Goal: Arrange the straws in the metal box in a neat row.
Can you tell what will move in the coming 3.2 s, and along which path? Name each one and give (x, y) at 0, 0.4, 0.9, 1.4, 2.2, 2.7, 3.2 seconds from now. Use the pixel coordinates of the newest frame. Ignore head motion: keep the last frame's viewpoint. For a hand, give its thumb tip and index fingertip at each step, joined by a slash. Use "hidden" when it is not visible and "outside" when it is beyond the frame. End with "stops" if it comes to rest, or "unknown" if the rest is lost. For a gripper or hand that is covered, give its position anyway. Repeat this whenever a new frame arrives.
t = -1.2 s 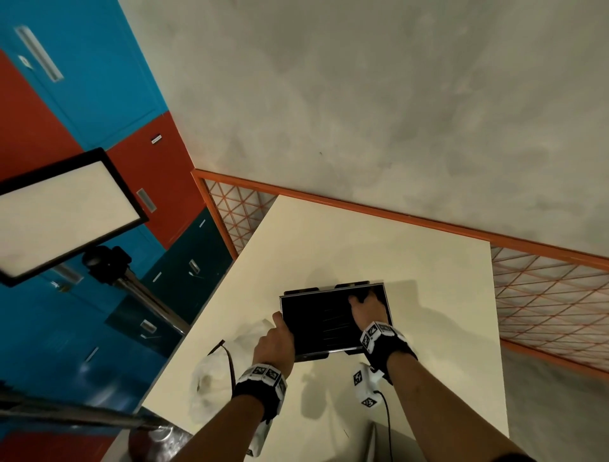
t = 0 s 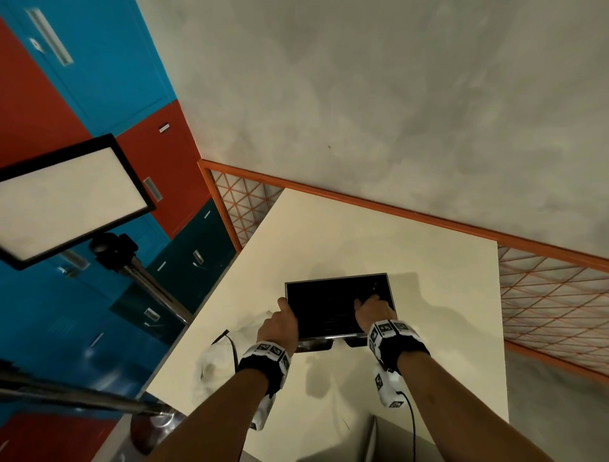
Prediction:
rectangular metal box: (340, 311) (341, 310) (341, 304) (341, 304) (336, 305) (337, 307) (341, 328)
bunch of black straws: (336, 308) (337, 305) (341, 293) (341, 293) (336, 308) stops
left hand: (289, 319)/(284, 307) (290, 315)/(285, 304) (294, 294)/(286, 300) (293, 294)/(286, 301) (292, 295)/(286, 300) (291, 302)/(285, 303) (291, 323)/(285, 324)
right hand: (361, 300)/(374, 305) (358, 296)/(375, 300) (302, 314)/(318, 326) (313, 300)/(313, 284) (363, 282)/(364, 279) (383, 287)/(386, 297) (395, 317)/(395, 317)

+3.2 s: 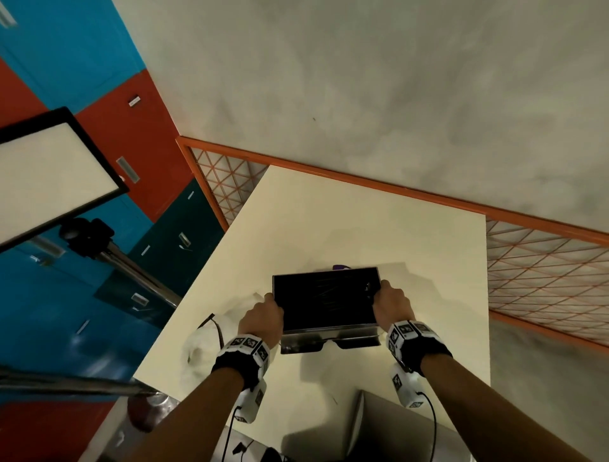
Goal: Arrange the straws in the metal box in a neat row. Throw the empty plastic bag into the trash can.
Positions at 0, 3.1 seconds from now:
clear plastic bag: (209, 343) (213, 361)
right hand: (382, 295)/(383, 295) (215, 359)/(214, 358)

